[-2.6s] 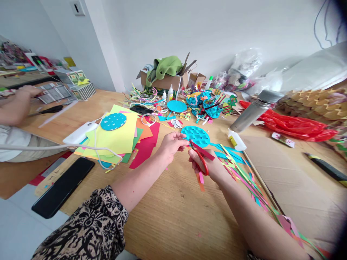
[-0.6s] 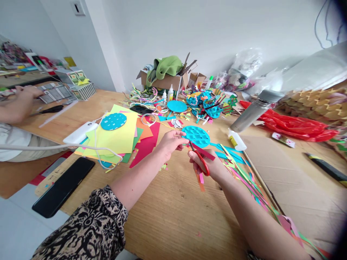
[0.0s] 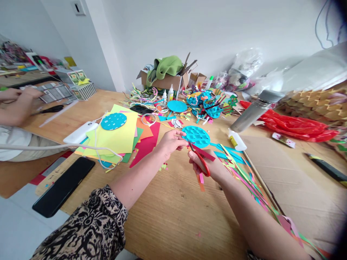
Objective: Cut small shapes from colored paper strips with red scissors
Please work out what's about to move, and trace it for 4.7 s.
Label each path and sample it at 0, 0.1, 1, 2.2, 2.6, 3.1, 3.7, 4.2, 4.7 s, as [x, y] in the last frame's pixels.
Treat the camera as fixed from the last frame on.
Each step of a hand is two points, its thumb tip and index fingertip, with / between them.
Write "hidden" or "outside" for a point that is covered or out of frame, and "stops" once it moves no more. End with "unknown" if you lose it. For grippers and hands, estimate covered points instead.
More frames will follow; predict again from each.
red scissors: [199, 157] [199, 157] [199, 156] [202, 158] [199, 160] [195, 175] [196, 159] [195, 160] [198, 157]
red paper strip: [205, 154] [205, 154] [205, 153] [207, 154] [204, 156] [195, 166] [184, 125] [184, 128] [182, 130]
left hand: [188, 144]/[186, 136] [188, 144]/[186, 136] [189, 143]/[186, 136] [164, 162]/[169, 162] [173, 142]/[174, 143] [187, 164]/[188, 165] [185, 134]/[182, 133] [188, 136]/[184, 134] [189, 138]/[184, 136]
right hand: [185, 155]/[192, 164] [185, 155]/[192, 163] [186, 155]/[193, 164] [186, 155]/[195, 161] [184, 160]/[194, 166] [179, 174]/[195, 178] [183, 156]/[190, 166] [181, 156]/[189, 167] [186, 151]/[190, 163]

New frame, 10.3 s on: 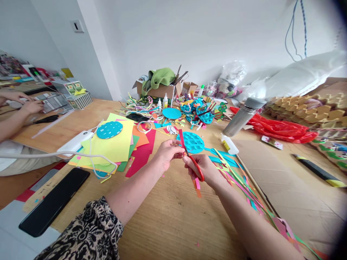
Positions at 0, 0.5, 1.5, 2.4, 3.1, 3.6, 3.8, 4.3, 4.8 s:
red paper strip: [182, 139] [184, 139] [186, 139] [190, 141] [191, 142] [193, 144] [193, 146] [194, 147] [195, 151]

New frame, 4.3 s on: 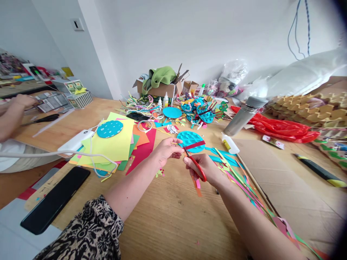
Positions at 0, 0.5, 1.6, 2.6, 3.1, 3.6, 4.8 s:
red paper strip: [195, 146] [195, 150] [197, 153] [198, 153] [197, 156] stops

